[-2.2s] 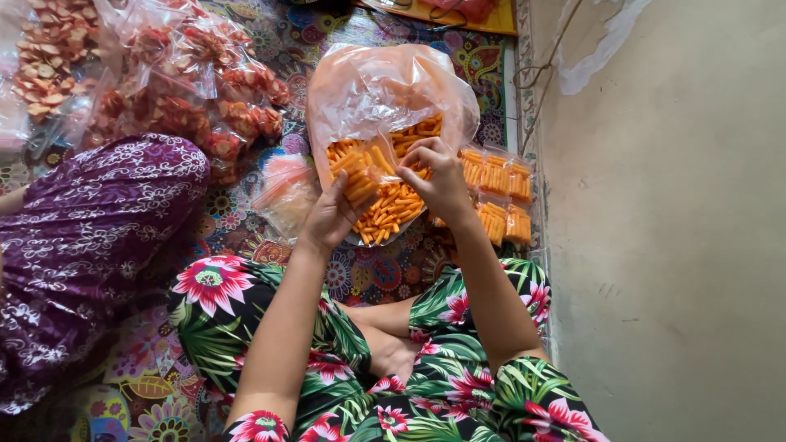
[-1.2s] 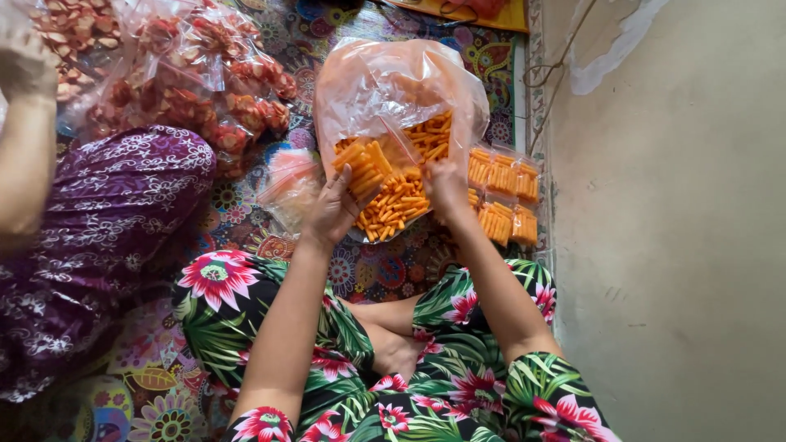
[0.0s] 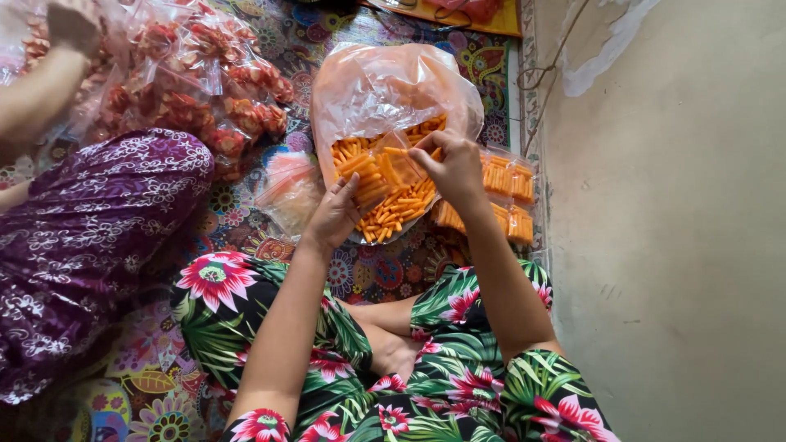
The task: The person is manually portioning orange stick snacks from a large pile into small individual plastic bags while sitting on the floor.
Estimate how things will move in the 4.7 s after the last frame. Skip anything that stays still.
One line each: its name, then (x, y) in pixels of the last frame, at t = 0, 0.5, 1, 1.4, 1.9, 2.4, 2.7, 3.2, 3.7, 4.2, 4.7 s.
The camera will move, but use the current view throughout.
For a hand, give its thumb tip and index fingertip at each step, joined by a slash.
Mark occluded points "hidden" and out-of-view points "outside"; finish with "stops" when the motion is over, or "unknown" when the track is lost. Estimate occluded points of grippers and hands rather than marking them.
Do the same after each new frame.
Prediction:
small clear zip bag filled with orange sticks: (372, 169) (372, 171) (368, 163) (369, 167) (372, 169) (371, 168) (380, 200) (379, 208) (380, 215) (391, 216) (467, 220)
left hand: (358, 173)/(369, 165) (357, 173)/(369, 165) (347, 170)/(357, 161) (347, 172)/(359, 162) (354, 173)/(368, 164) (350, 172)/(367, 161) (378, 197)/(382, 169) (389, 197)/(384, 186) (390, 201)/(384, 193) (385, 188)/(387, 190) (391, 200)/(396, 191)
right hand: (409, 155)/(412, 155) (402, 155)/(403, 158) (402, 202)/(402, 199) (424, 147)/(419, 143) (415, 144)/(418, 135) (403, 162)/(401, 154) (396, 184)/(395, 179) (387, 193)/(390, 192) (388, 199)/(389, 199) (414, 198)/(413, 200) (475, 216)/(478, 214)

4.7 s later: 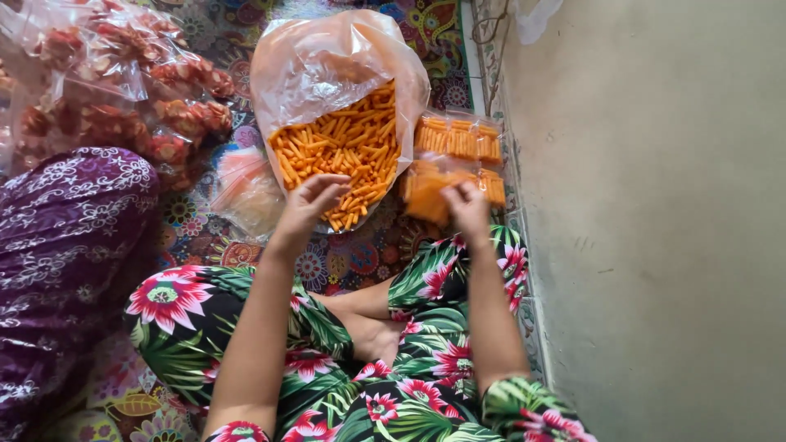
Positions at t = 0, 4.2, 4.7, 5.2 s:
small clear zip bag filled with orange sticks: (431, 195) (453, 200) stops
black smartphone: hidden hidden (557, 377) (594, 368)
left hand: (341, 188)/(346, 178) (225, 232)/(218, 228) (231, 229)/(229, 222) (229, 233)/(225, 227)

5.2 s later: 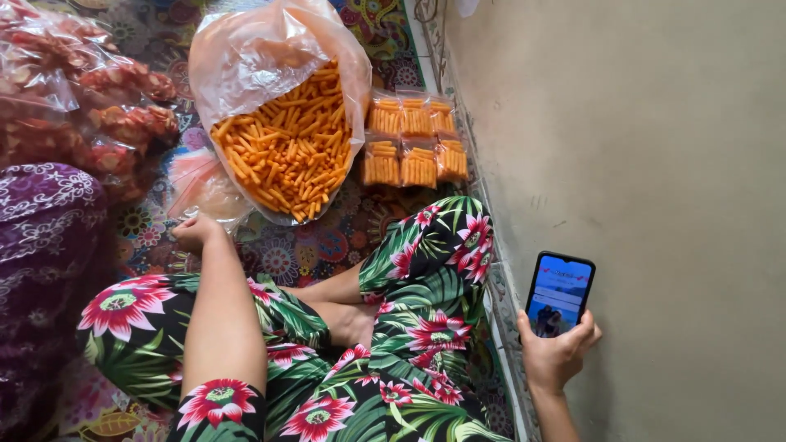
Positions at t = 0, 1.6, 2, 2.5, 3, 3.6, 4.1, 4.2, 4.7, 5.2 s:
black smartphone: (558, 296) (483, 372) hidden hidden hidden hidden hidden hidden hidden hidden
small clear zip bag: hidden (129, 123) (262, 180) (284, 184) (267, 187) (264, 197) (317, 160) (329, 167) (322, 202) (312, 215)
empty small clear zip bag: hidden hidden hidden hidden hidden hidden (162, 191) (173, 200) (205, 190) (199, 197)
left hand: (198, 227)/(193, 222) (147, 147)/(123, 128) (248, 180)/(233, 148) (269, 180)/(243, 139) (251, 178)/(245, 146) (261, 180)/(258, 193) (136, 197)/(142, 206) (142, 200)/(146, 216) (214, 172)/(202, 186) (306, 212)/(305, 208)

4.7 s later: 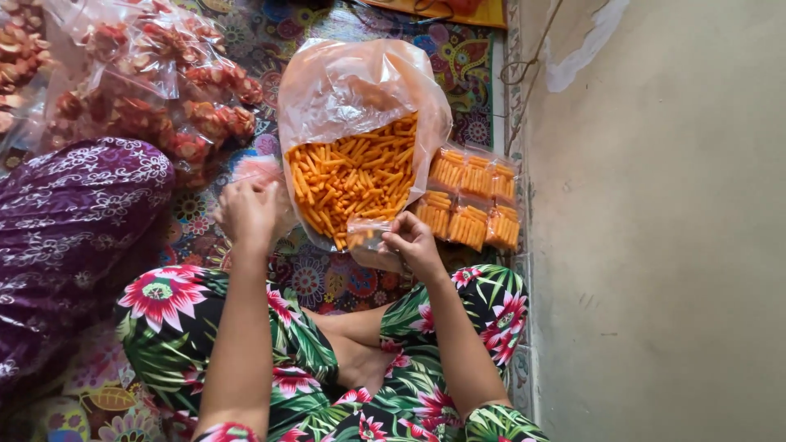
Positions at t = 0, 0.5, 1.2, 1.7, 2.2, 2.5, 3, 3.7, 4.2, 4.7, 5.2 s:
small clear zip bag: (373, 243) (360, 253) (364, 236) (356, 238) (356, 247) (362, 252) (352, 265) (345, 267) (305, 230) (256, 212) (259, 212)
left hand: (280, 186)/(264, 195) (355, 249)/(355, 243) (362, 236)/(357, 235) (358, 250)/(359, 256) (355, 256)/(347, 266) (364, 262)/(353, 272) (356, 243)/(363, 253) (364, 249)/(368, 247) (309, 216)/(317, 214) (204, 182)/(248, 179) (212, 180)/(248, 182)
right hand: (377, 235)/(388, 233) (370, 244)/(366, 232) (377, 248)/(376, 246) (359, 260)/(361, 260) (364, 255)/(357, 257) (367, 250)/(369, 247) (370, 271)/(362, 270) (363, 265)/(364, 267) (351, 205)/(347, 191) (311, 197)/(300, 182) (322, 189)/(305, 177)

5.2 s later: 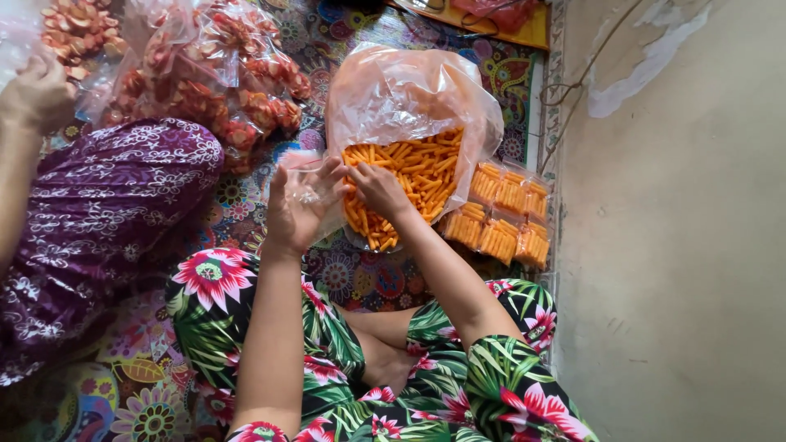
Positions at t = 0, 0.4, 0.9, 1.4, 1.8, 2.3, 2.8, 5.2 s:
small clear zip bag: (314, 200) (321, 201) (329, 205) (366, 221) (369, 227) (370, 229) (366, 222) (437, 265)
left hand: (277, 166)/(306, 171) (290, 169)/(314, 177) (303, 170)/(325, 175) (366, 190)/(379, 201) (381, 198)/(387, 209) (376, 187)/(397, 211) (358, 183)/(367, 201) (470, 233)/(465, 245)
right hand: (361, 185)/(347, 171) (359, 182)/(354, 166) (381, 188)/(374, 173) (413, 182)/(414, 174) (389, 206)/(389, 206) (380, 209)/(384, 226) (398, 194)/(404, 191) (255, 406)/(172, 388)

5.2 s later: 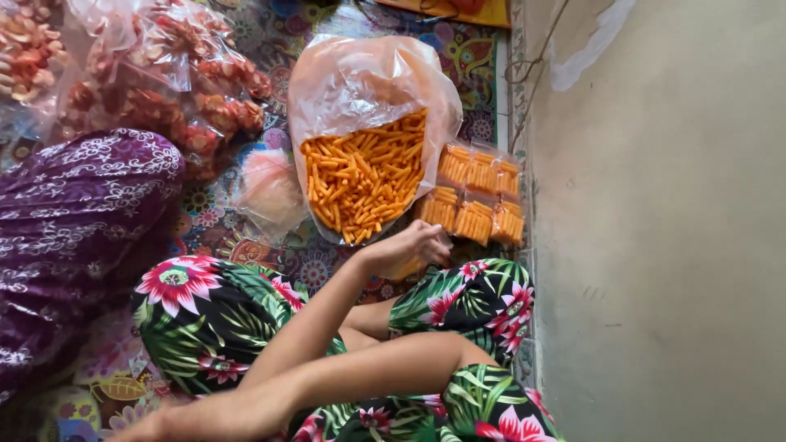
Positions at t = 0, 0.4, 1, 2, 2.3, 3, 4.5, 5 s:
small clear zip bag: (410, 255) (320, 209) (335, 208) (356, 221) (355, 221) (358, 217) (408, 197) (404, 201)
left hand: (439, 220)/(437, 232) (309, 171)/(323, 185) (313, 166)/(332, 181) (342, 178)/(367, 198) (340, 176)/(379, 186) (332, 170)/(373, 181) unknown
right hand: (223, 416)/(137, 407) (377, 148)/(375, 138) (362, 169)/(370, 158) (374, 188)/(362, 176) (364, 190)/(348, 184) (361, 181)/(371, 192) (439, 189)/(425, 192) (435, 192)/(422, 196)

